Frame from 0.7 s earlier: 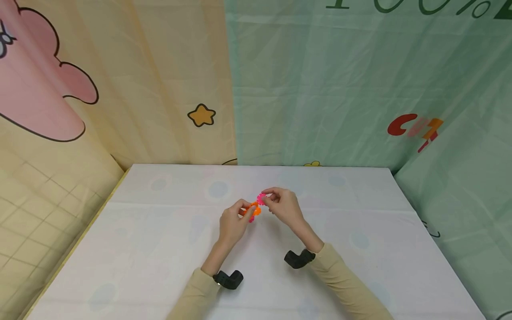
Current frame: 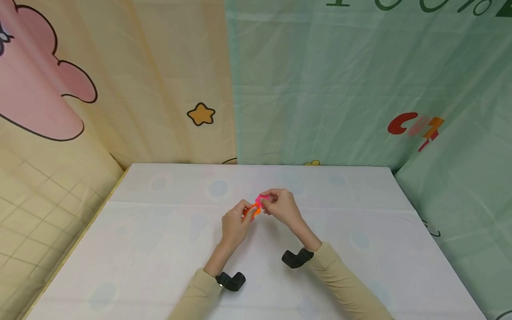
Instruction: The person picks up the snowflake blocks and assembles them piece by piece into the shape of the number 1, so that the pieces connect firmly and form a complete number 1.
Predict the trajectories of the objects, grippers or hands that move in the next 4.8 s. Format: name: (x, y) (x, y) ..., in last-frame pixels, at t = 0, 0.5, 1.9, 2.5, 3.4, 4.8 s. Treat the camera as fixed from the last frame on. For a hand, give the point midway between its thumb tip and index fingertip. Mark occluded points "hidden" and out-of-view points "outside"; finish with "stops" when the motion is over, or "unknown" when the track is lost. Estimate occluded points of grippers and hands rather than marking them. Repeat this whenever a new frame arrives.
orange and pink snowflake block chain: (252, 209) (251, 208) (238, 203) (237, 205) (239, 207) (250, 207)
pink snowflake block: (259, 201) (259, 201) (245, 196) (246, 197) (248, 199) (259, 197)
left hand: (253, 210) (253, 209) (243, 201) (243, 201) (246, 203) (257, 202)
right hand: (259, 200) (258, 199) (267, 196) (264, 199) (266, 195) (265, 189)

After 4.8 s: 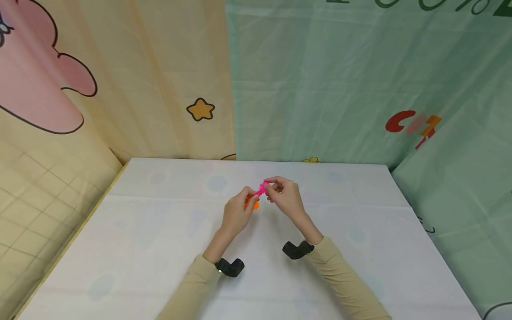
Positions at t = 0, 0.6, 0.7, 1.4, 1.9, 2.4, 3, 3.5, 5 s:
orange and pink snowflake block chain: (249, 202) (251, 200) (251, 201) (250, 200) (243, 200) (237, 196) (234, 193) (237, 193) (246, 200)
pink snowflake block: (258, 193) (261, 190) (261, 191) (257, 194) (251, 193) (243, 191) (240, 187) (243, 188) (251, 193)
pink snowflake block: (264, 187) (268, 186) (269, 186) (263, 190) (256, 187) (249, 187) (246, 183) (249, 186) (256, 190)
orange snowflake block: (255, 205) (255, 205) (255, 205) (255, 205) (255, 205) (255, 205) (255, 205) (254, 204) (264, 181)
left hand: (255, 198) (260, 195) (261, 195) (258, 193) (253, 193) (246, 192) (244, 188) (246, 189) (254, 196)
right hand: (263, 184) (267, 183) (268, 184) (265, 185) (262, 184) (260, 192) (254, 202) (254, 207) (262, 181)

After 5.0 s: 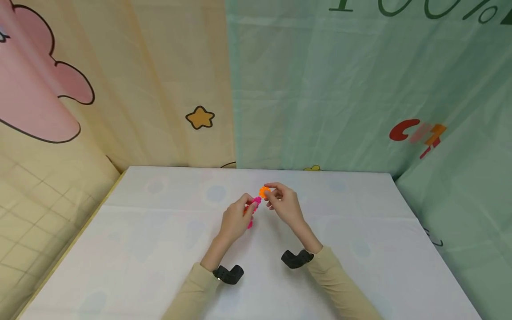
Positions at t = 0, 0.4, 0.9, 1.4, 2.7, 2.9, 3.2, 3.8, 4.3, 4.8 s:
orange and pink snowflake block chain: (246, 211) (247, 209) (248, 209) (248, 209) (235, 205) (231, 203) (228, 206) (228, 207) (228, 209) (224, 230)
pink snowflake block: (251, 204) hidden hidden hidden (240, 200) (235, 198) hidden hidden hidden hidden
pink snowflake block: (257, 200) (258, 199) (260, 199) (260, 199) (243, 195) (239, 193) (238, 192) (239, 194) (240, 196) (242, 200)
orange snowflake block: (265, 192) (265, 193) (266, 194) (266, 194) (250, 190) (246, 188) (245, 188) (244, 188) (244, 190) (246, 193)
pink snowflake block: (250, 224) (250, 224) (250, 224) (250, 224) (250, 224) (250, 224) (250, 224) (250, 224) (248, 222) (256, 210)
left hand: (255, 206) (256, 205) (258, 205) (258, 204) (246, 194) (243, 192) (242, 192) (241, 191) (241, 193) (244, 195)
right hand: (263, 190) (263, 191) (264, 192) (265, 192) (264, 191) (261, 198) (255, 206) (247, 220) (247, 223) (255, 210)

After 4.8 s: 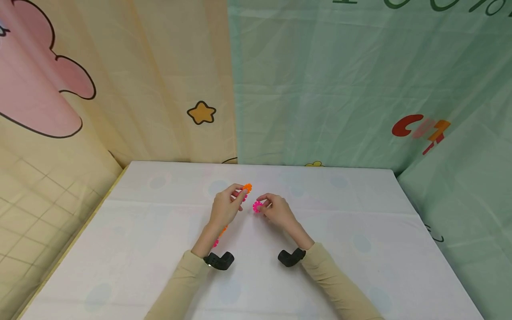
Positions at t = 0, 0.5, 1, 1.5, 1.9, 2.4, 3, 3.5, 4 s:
orange and pink snowflake block chain: (226, 226) (228, 231) (234, 233) (231, 241) (235, 243) (245, 233) (253, 227) (262, 227) (264, 226)
pink snowflake block: (243, 196) (248, 199) (254, 201) (256, 199) (259, 198) (262, 201) stops
orange snowflake block: (247, 188) (252, 191) (257, 192) (259, 191) (261, 190) (263, 191) (269, 188) (267, 187) (266, 191)
pink snowflake block: (258, 206) (264, 187) (265, 185) (265, 184) (265, 183) (265, 185) (272, 181) (269, 181) (267, 186)
left hand: (245, 191) (249, 196) (255, 198) (256, 197) (258, 196) (262, 197) (261, 204) stops
right hand: (256, 206) (264, 186) (264, 182) (263, 183) (264, 182) (264, 183) (271, 179) (268, 179) (267, 184)

